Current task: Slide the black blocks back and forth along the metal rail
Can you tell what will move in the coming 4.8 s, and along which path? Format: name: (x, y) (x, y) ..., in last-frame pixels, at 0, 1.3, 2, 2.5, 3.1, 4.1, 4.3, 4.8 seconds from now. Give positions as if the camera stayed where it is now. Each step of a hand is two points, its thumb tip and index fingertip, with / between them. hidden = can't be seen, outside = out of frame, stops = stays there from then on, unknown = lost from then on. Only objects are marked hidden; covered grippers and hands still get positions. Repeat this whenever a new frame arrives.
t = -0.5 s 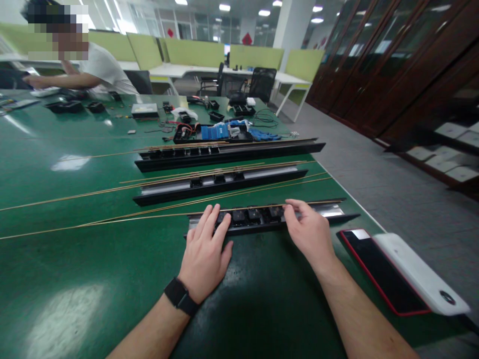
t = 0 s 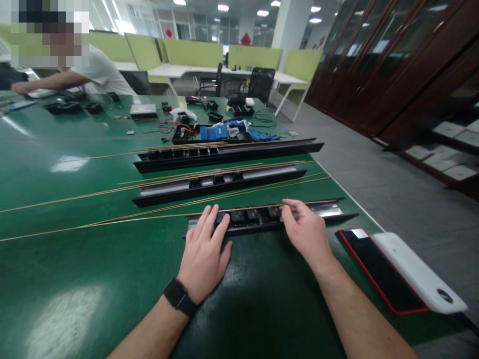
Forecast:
right hand: (285, 206)/(283, 200) (282, 206)/(282, 202) (283, 206)/(283, 202) (281, 207)/(280, 201) (271, 216)/(274, 200) stops

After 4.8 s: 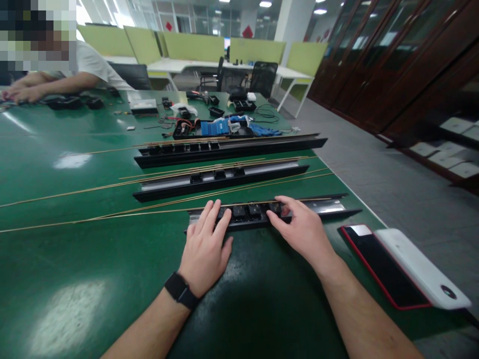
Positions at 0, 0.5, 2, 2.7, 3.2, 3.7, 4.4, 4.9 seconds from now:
right hand: (271, 211)/(275, 197) (271, 209)/(278, 196) (270, 212)/(276, 196) (268, 212)/(280, 214) (270, 211)/(284, 215) (291, 200)/(294, 194) (286, 203)/(285, 198) (287, 203)/(286, 197)

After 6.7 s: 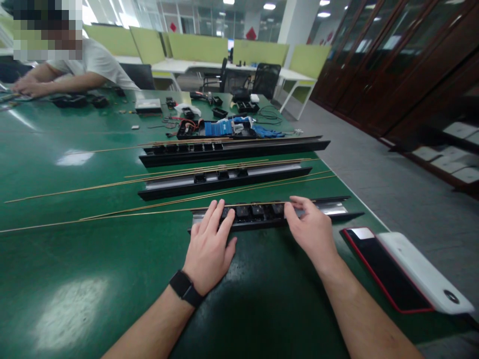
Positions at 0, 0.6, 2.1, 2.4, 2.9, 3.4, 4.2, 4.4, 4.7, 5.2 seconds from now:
right hand: (286, 202)/(289, 197) (286, 204)/(287, 196) (278, 207)/(285, 196) (275, 209)/(281, 198) (274, 210)/(281, 198) (273, 213)/(281, 198) (273, 212)/(282, 199) (272, 212)/(282, 199) (271, 213)/(282, 196) (269, 214)/(278, 198)

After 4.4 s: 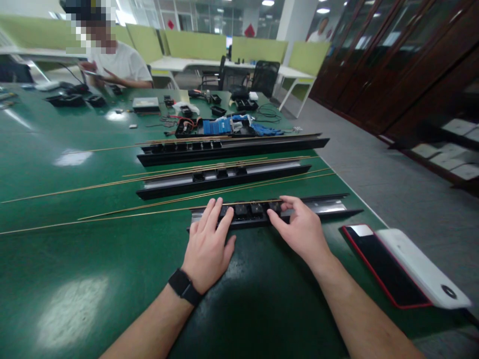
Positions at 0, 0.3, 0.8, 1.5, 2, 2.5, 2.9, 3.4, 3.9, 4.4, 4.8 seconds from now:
right hand: (271, 210)/(280, 197) (270, 211)/(281, 194) (268, 212)/(277, 196) (274, 211)/(278, 196) (273, 212)/(276, 196) (280, 207)/(276, 195) (280, 207)/(275, 197) (277, 207)/(275, 195) stops

